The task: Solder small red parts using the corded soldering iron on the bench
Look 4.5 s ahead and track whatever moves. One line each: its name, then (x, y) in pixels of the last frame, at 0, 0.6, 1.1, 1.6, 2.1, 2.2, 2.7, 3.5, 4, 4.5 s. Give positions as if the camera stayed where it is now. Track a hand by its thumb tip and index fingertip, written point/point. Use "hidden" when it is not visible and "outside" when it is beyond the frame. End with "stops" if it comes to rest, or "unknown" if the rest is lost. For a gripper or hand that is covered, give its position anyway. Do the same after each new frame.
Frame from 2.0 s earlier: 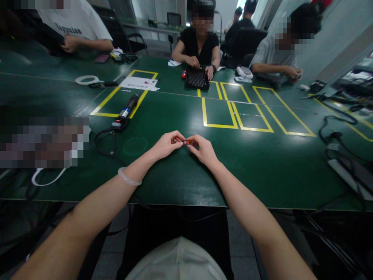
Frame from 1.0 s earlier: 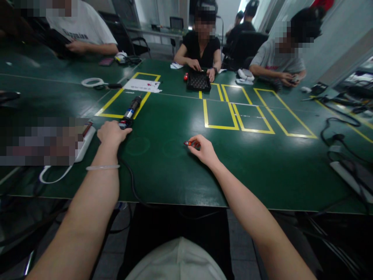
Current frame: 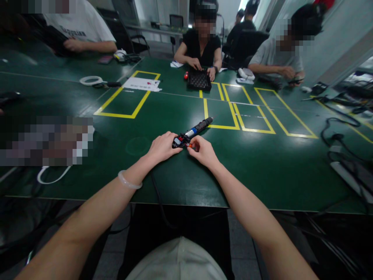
black corded tool with blue and silver band: (192, 132) (196, 135) (196, 135) (196, 132) (162, 119) (153, 115) (134, 111) stops
small red part: (191, 145) (188, 146) (187, 146) (182, 142) (150, 128) (141, 125) (128, 121) stops
left hand: (181, 149)/(177, 139) (183, 151)/(181, 140) (188, 149)/(181, 141) (183, 145)/(177, 138) (155, 130)/(146, 128) (147, 127)/(136, 126) (132, 124)/(124, 118) stops
right hand: (189, 149)/(192, 147) (188, 150)/(189, 148) (189, 148)/(188, 148) (191, 146)/(189, 146) (192, 146)/(190, 147) (192, 146)/(190, 147) (191, 147)/(189, 148) (190, 148)/(189, 149) (190, 149)/(186, 146) (187, 154)/(184, 148)

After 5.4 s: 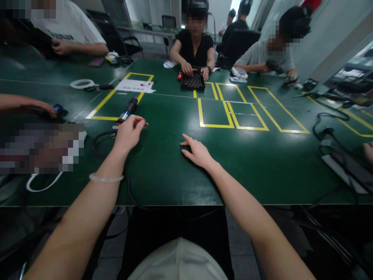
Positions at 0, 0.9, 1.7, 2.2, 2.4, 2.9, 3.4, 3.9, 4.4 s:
small red part: (145, 124) (183, 147) (178, 148) (180, 146) (181, 146) (183, 144) stops
left hand: (144, 122)/(145, 121) (181, 150)/(181, 151) (179, 149)/(177, 152) (181, 150)/(180, 145) (183, 150)/(181, 144) (182, 147)/(182, 143) (183, 144)/(182, 143) (182, 145)/(181, 140) (180, 146)/(182, 139)
right hand: (184, 151)/(181, 135) (186, 147)/(182, 139) (183, 149)/(174, 136) (180, 148)/(181, 145) (180, 146)/(184, 146) (184, 140)/(186, 146) (184, 140)/(186, 143) (184, 144)/(185, 139) (184, 146)/(184, 140)

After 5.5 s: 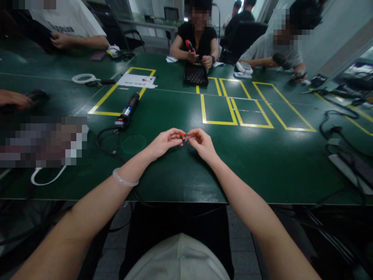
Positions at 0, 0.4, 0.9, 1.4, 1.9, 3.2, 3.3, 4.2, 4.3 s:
black corded tool with blue and silver band: (128, 110) (128, 110) (128, 110) (128, 110) (126, 110) (188, 129) stops
small red part: (184, 136) (184, 136) (184, 138) (186, 137) (186, 138) (187, 143) stops
left hand: (183, 141)/(184, 135) (181, 140)/(185, 135) (181, 141)/(185, 132) (159, 124)/(159, 116) (132, 125)/(116, 125) (178, 148)/(171, 141) (180, 150)/(173, 143) (182, 149)/(173, 143) (184, 148)/(173, 142)
right hand: (189, 140)/(188, 136) (187, 139)/(187, 135) (186, 143)/(185, 137) (187, 141)/(187, 137) (186, 142)/(187, 138) (187, 147)/(188, 144) (188, 147)/(189, 144) (186, 146)/(186, 145) (187, 144)/(185, 144)

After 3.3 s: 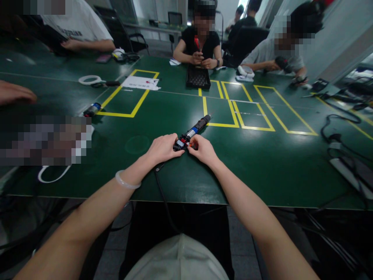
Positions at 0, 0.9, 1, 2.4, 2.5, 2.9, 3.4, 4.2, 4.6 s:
black corded tool with blue and silver band: (192, 132) (192, 132) (192, 132) (129, 111) stops
small red part: (189, 145) (188, 144) (187, 144) (126, 121) (124, 120) (121, 118) (167, 132) (183, 144) (186, 140)
left hand: (182, 151)/(175, 144) (184, 150)/(175, 144) (187, 149)/(175, 143) (147, 122)/(134, 126) (148, 122)/(137, 126) (123, 119)/(117, 119) (167, 128)/(171, 129) (181, 138)/(180, 147) (183, 143)/(183, 144)

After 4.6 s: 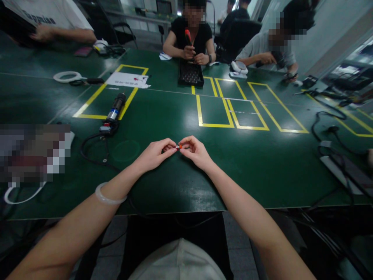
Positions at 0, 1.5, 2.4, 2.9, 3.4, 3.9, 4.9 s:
black corded tool with blue and silver band: (113, 114) hidden (162, 129) (182, 135) (179, 135) (181, 136) (182, 137)
right hand: (179, 151)/(181, 145) (181, 150)/(181, 147) (184, 147)/(185, 144) (186, 150)/(189, 147) (185, 148)/(187, 145) (185, 149)/(186, 146) (183, 152)/(185, 150)

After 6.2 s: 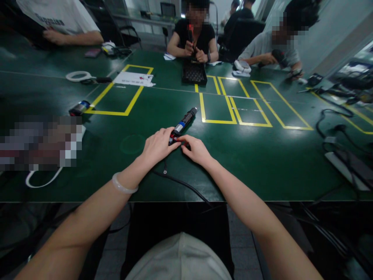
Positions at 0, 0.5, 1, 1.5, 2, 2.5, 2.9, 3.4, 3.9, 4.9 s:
black corded tool with blue and silver band: (181, 127) (180, 125) (163, 119) (128, 110) stops
small red part: (176, 140) (172, 137) (154, 129) (122, 121) (125, 121) (121, 118) (124, 120) (119, 117) (142, 123) (180, 144)
left hand: (179, 143)/(174, 130) (173, 140)/(170, 130) (156, 131)/(152, 126) (127, 123)/(116, 119) (129, 124)/(121, 120) (125, 120)/(118, 119) (129, 122)/(121, 120) (123, 119)/(117, 119) (141, 119)/(143, 117) (179, 139)/(177, 149)
right hand: (183, 147)/(177, 142) (185, 146)/(180, 143) (187, 145)/(184, 145) (188, 144)/(184, 144) (190, 142)/(188, 144) (190, 143)/(188, 144) (190, 143)/(187, 144) (189, 143)/(188, 145) (189, 144)/(187, 145) (182, 148)/(183, 143)

